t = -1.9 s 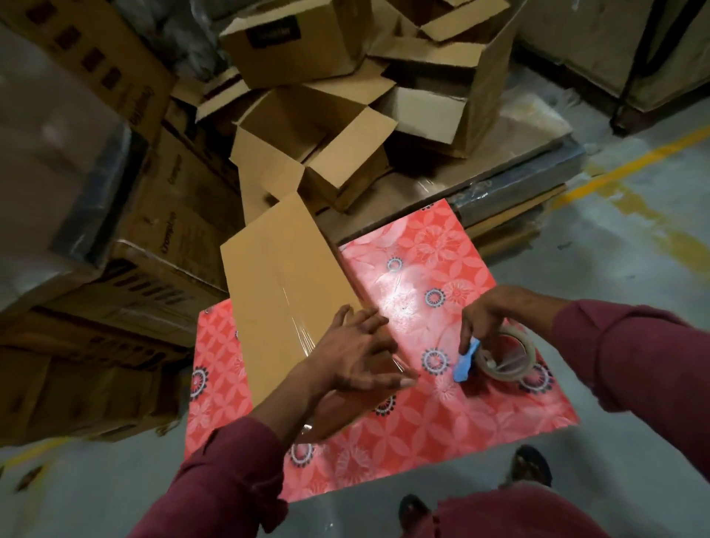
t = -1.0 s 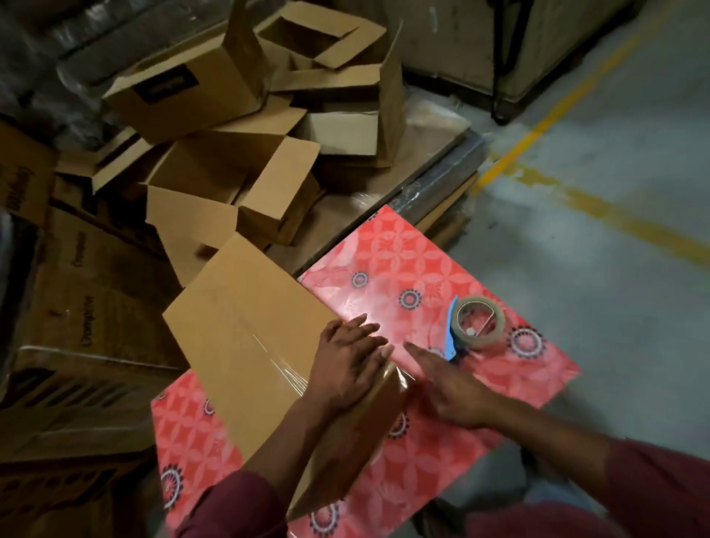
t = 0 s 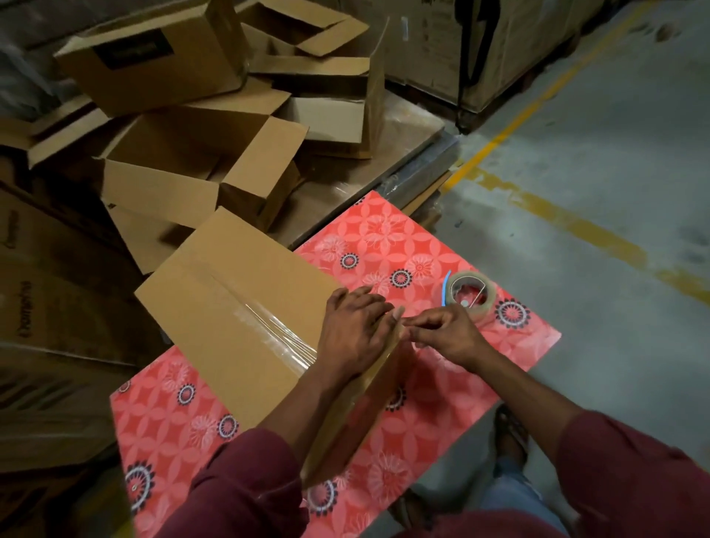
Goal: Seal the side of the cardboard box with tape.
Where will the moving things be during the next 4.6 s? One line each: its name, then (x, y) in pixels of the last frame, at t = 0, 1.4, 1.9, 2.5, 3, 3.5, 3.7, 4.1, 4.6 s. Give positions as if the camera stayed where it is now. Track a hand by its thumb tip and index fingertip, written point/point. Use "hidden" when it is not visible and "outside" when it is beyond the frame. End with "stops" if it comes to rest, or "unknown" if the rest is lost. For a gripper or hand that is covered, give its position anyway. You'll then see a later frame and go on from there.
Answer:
taped brown cardboard box: (272, 327) (268, 344) (257, 349) (250, 349) (243, 354) (244, 348) (248, 346) (244, 346) (251, 345)
left hand: (394, 309)/(390, 312) (305, 514)/(290, 429) (306, 493)/(295, 434) (317, 476)/(291, 406) (302, 522)/(287, 441) (300, 486)/(283, 431) (288, 461)/(279, 433) (283, 471)/(280, 435) (220, 395)/(211, 388)
right hand: (402, 335)/(404, 330) (365, 426)/(340, 364) (341, 448)/(305, 404) (317, 482)/(306, 409) (304, 482)/(304, 410) (312, 494)/(307, 407) (313, 485)/(305, 410) (314, 476)/(302, 413) (331, 312)/(338, 288)

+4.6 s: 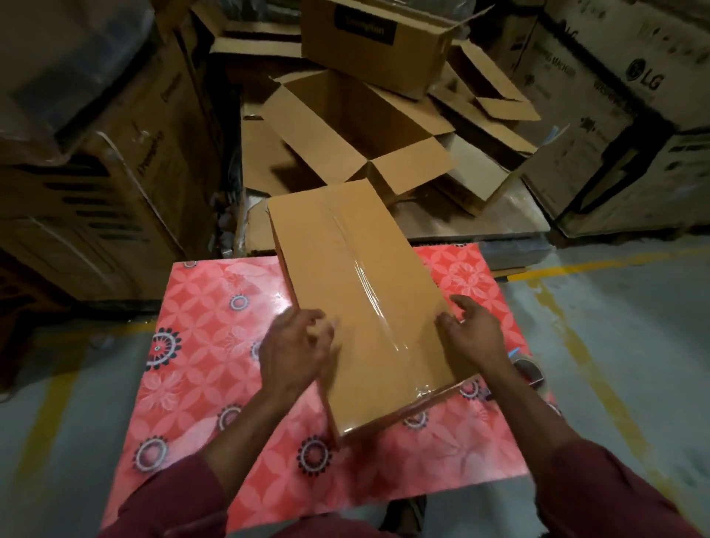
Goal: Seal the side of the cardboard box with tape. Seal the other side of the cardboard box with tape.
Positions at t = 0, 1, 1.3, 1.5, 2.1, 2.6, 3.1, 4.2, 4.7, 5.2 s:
taped brown cardboard box: (366, 300) (284, 306) (279, 305) (280, 293) (287, 309) (356, 296) (362, 296) (356, 290) stops
blue tape dispenser with clear tape roll: (526, 372) (526, 372) (526, 372) (526, 372) (526, 372) (526, 372) (520, 376) (492, 307) (376, 364) (326, 410)
left hand: (332, 322)/(320, 312) (373, 321)/(343, 300) (318, 355)/(316, 327) (249, 353)/(262, 326) (296, 354)/(258, 360) (337, 319)/(293, 291) (461, 330)/(430, 302) (400, 301)/(430, 316) (323, 364)/(342, 368) (280, 390)/(293, 402)
right hand: (439, 316)/(450, 301) (386, 262)/(386, 247) (376, 307)/(380, 280) (359, 365)/(375, 350) (384, 284)/(394, 278) (453, 336)/(440, 337) (519, 369)/(494, 353) (484, 301)/(465, 267) (394, 359)/(367, 311) (359, 410)/(330, 360)

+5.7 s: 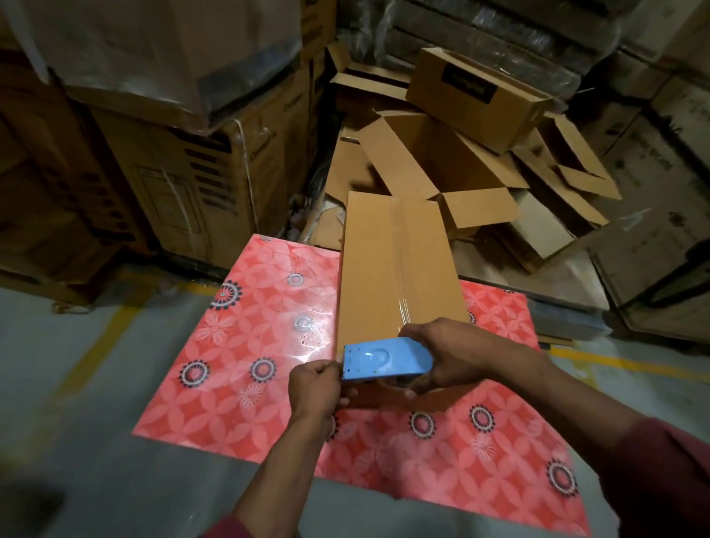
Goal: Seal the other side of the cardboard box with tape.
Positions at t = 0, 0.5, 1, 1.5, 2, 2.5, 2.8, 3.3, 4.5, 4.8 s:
blue tape dispenser with clear tape roll: (388, 363) (412, 366) (404, 363) (401, 358) (395, 359) (381, 365) (388, 368) (481, 376) (535, 394) (512, 394)
left hand: (339, 361)/(346, 371) (318, 379)/(322, 375) (325, 388)/(330, 385) (327, 388)/(319, 383) (323, 382)/(317, 387) (347, 419)/(353, 356) (348, 415)/(352, 357) (353, 415)/(352, 359) (439, 437)/(444, 365) (442, 437)/(446, 365)
right hand: (409, 397)/(405, 347) (430, 390)/(427, 352) (416, 383)/(414, 350) (423, 371)/(412, 347) (416, 368)/(406, 345) (386, 377)/(369, 359) (396, 380)/(380, 366) (492, 387)/(464, 369) (550, 410)/(521, 386) (525, 405)/(498, 387)

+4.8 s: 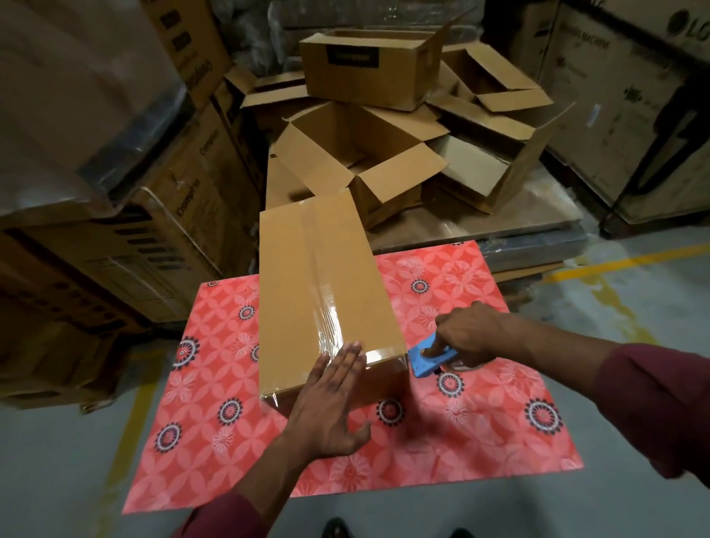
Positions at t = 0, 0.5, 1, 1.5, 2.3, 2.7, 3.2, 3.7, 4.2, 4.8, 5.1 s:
taped brown cardboard box: (324, 297) (331, 293) (341, 298) (328, 297) (313, 295) (312, 296) (318, 295) (319, 294) (318, 293) (311, 295) (308, 291)
blue tape dispenser with clear tape roll: (438, 355) (480, 386) (491, 371) (482, 363) stops
left hand: (372, 424)/(361, 352) (398, 378)/(389, 325) (411, 398)/(408, 355) (395, 333)/(412, 312) (400, 345)/(406, 341) (398, 345)/(407, 341) (400, 343)/(411, 334) (401, 345)/(410, 336) (395, 343)/(405, 338) (254, 393)/(290, 352) (263, 406)/(291, 353)
right hand: (445, 364)/(420, 355) (484, 382)/(458, 379) (487, 363)/(461, 360) (449, 382)/(432, 337) (371, 401)/(391, 374) (400, 351)/(402, 348) (407, 364)/(409, 356) (402, 363)/(409, 358) (379, 366)/(401, 353) (318, 381)/(339, 347) (278, 392)/(308, 347)

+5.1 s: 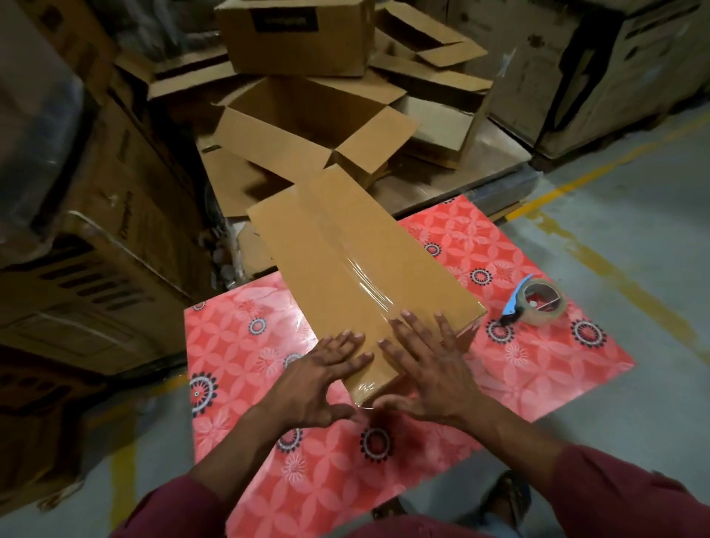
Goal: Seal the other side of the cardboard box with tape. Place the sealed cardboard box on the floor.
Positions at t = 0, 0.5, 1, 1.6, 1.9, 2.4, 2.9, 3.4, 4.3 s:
taped brown cardboard box: (364, 277) (359, 281) (360, 276) (360, 276) (360, 276) (351, 283) (364, 279) (378, 266) outside
left hand: (366, 414)/(370, 348) (379, 402)/(372, 344) (384, 390)/(370, 350) (378, 401)/(370, 356) (375, 400)/(368, 355) (303, 346)/(307, 342) (321, 281)/(302, 291) (325, 247)/(315, 260) (688, 115)/(640, 128)
right hand: (376, 393)/(386, 336) (383, 410)/(384, 342) (383, 389)/(385, 344) (385, 400)/(384, 345) (389, 385)/(382, 345) (443, 327)/(439, 312) (410, 225)/(420, 231) (407, 223)/(399, 219) outside

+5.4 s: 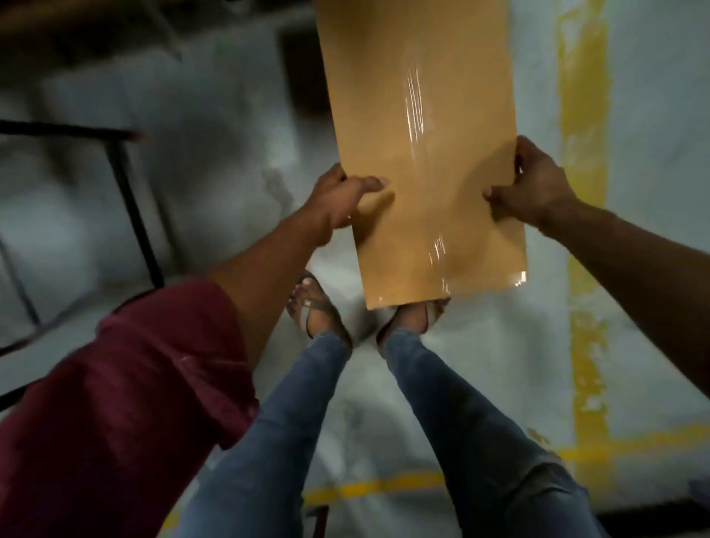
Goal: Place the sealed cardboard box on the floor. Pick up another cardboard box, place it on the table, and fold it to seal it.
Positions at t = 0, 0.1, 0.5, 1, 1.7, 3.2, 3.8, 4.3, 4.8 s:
taped brown cardboard box: (427, 144) (430, 149) (299, 66) stops
left hand: (387, 184)/(370, 175) (394, 180)/(374, 170) (386, 201)/(372, 197) unknown
right hand: (477, 195)/(497, 163) (468, 191)/(501, 155) (465, 210)/(482, 173) unknown

